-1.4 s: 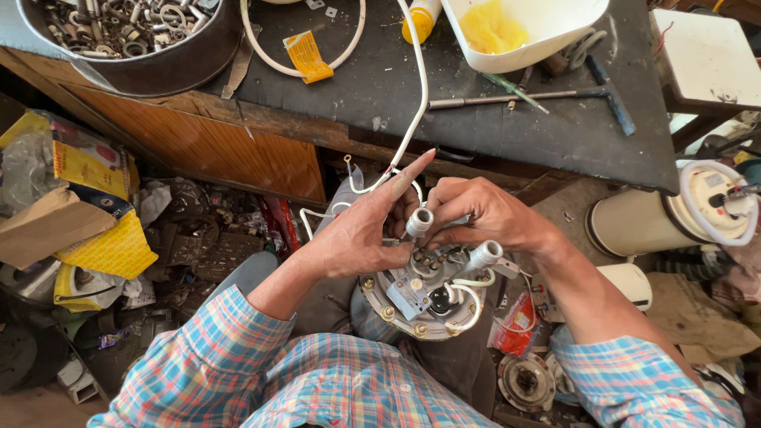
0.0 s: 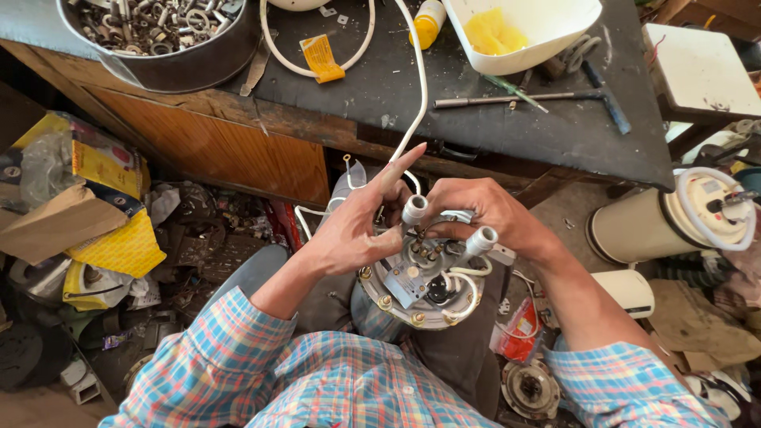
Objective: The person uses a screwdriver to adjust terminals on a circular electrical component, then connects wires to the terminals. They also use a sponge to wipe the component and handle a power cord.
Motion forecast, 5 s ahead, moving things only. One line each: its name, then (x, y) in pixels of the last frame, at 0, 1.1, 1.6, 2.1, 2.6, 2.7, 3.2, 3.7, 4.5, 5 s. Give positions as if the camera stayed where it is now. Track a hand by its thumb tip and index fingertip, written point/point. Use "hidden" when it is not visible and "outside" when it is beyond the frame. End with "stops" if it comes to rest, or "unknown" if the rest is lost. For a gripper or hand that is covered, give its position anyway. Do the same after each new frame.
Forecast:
round metal water heater assembly with two pipes: (423, 273) (427, 275) (426, 275) (428, 277) (428, 278) (430, 279) (438, 280) (440, 282) (445, 289) (448, 288)
left hand: (397, 240)/(420, 143) (423, 243)/(436, 153) (424, 240)/(443, 158) (427, 240)/(445, 164) (421, 243)/(440, 160) (417, 246)/(436, 157) (416, 251)/(428, 146) (421, 240)/(428, 147) (439, 243)/(443, 156) (439, 242)/(442, 159)
right hand: (435, 238)/(420, 222) (444, 225)/(433, 200) (445, 229)/(442, 213) (446, 231)/(444, 215) (446, 240)/(441, 219) (446, 241)/(438, 218) (445, 243)/(447, 223) (457, 242)/(471, 232) (466, 262)/(487, 258) (469, 263)/(480, 256)

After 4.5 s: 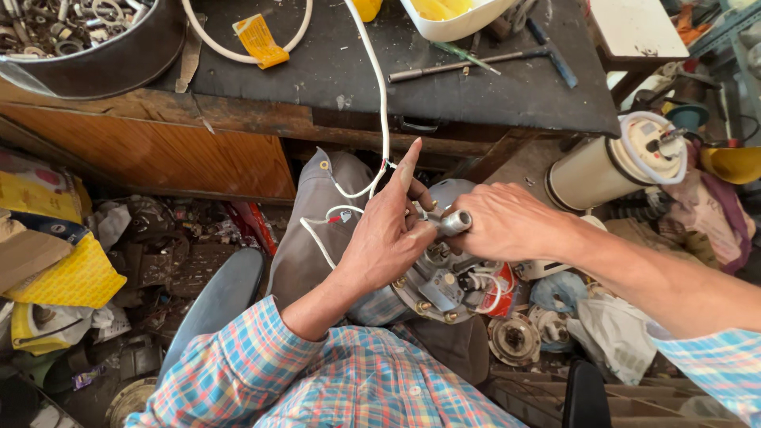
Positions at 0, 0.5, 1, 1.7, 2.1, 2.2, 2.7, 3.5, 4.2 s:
left hand: (422, 226)/(414, 134) (423, 225)/(414, 137) (423, 224)/(412, 137) (412, 241)/(468, 176) (421, 237)/(466, 178) (421, 234)/(466, 176) (417, 228)/(464, 169) (411, 234)/(449, 153) (428, 218)/(431, 141)
right hand: (451, 240)/(470, 233) (454, 241)/(463, 231) (460, 240)/(465, 233) (456, 243)/(473, 242) (453, 246)/(476, 247) (452, 243)/(475, 246) (457, 237)/(475, 239) (459, 227)/(448, 207) (467, 222)/(467, 209)

